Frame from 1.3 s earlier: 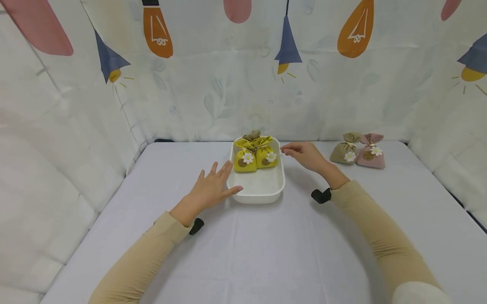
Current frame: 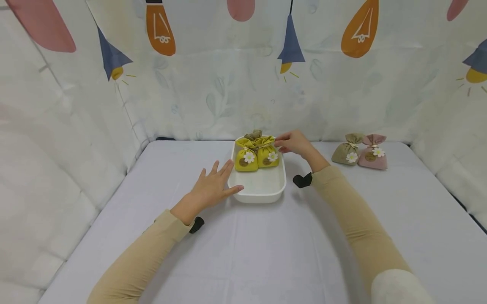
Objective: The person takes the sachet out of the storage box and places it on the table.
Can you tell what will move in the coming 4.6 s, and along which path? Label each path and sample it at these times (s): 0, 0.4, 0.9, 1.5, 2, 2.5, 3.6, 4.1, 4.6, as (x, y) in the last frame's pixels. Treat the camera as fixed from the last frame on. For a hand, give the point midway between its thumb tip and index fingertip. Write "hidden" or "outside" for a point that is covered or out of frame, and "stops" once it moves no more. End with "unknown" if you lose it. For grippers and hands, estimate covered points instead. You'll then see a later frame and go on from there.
yellow sachet with white flower: (267, 155) (268, 155) (267, 155) (268, 151) (269, 147) (272, 142) (302, 144) (319, 144) (339, 145)
right hand: (268, 142) (265, 146) (265, 148) (263, 142) (266, 138) (272, 134) (305, 135) (324, 134) (343, 136)

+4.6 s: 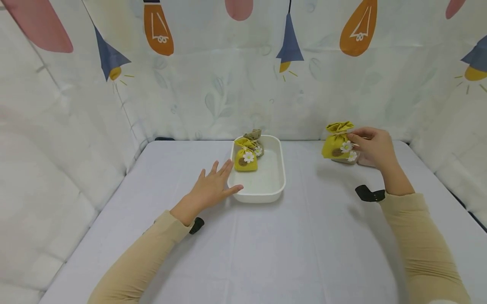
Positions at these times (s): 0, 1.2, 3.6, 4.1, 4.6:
yellow sachet with white flower: (338, 144) (379, 150) hidden hidden (405, 156)
right hand: (342, 134) (390, 140) unknown

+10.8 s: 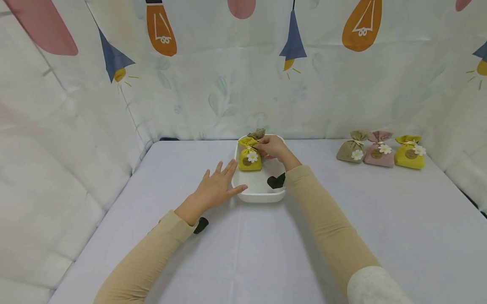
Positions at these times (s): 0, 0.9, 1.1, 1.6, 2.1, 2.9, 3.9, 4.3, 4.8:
yellow sachet with white flower: (250, 156) (251, 155) (251, 151) (254, 145) (264, 143) (291, 146) (324, 155) (339, 159) (354, 161)
right hand: (248, 146) (249, 142) (249, 138) (253, 129) (266, 126) (295, 128) (331, 139) (347, 142) (362, 145)

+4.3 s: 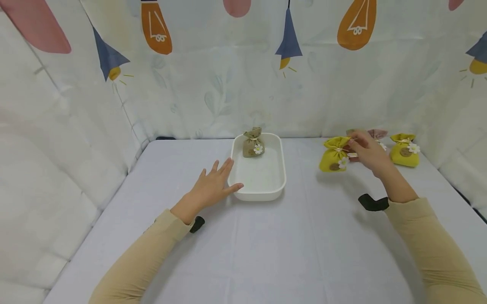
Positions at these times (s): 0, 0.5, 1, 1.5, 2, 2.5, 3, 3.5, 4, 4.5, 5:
yellow sachet with white flower: (334, 157) (348, 160) (362, 162) (368, 169) stops
right hand: (343, 140) (357, 144) (372, 148) (379, 155) (379, 157) (378, 157) (381, 158) (386, 157) (387, 148) (370, 141) (352, 136)

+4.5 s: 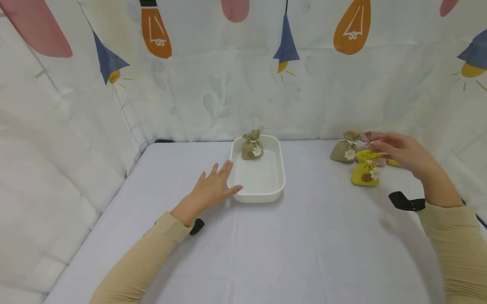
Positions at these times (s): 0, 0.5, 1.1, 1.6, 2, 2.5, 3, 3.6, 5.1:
right hand: (367, 143) (349, 138) (321, 132) (294, 125) (275, 130) (266, 126) (259, 129) (255, 133) (248, 132)

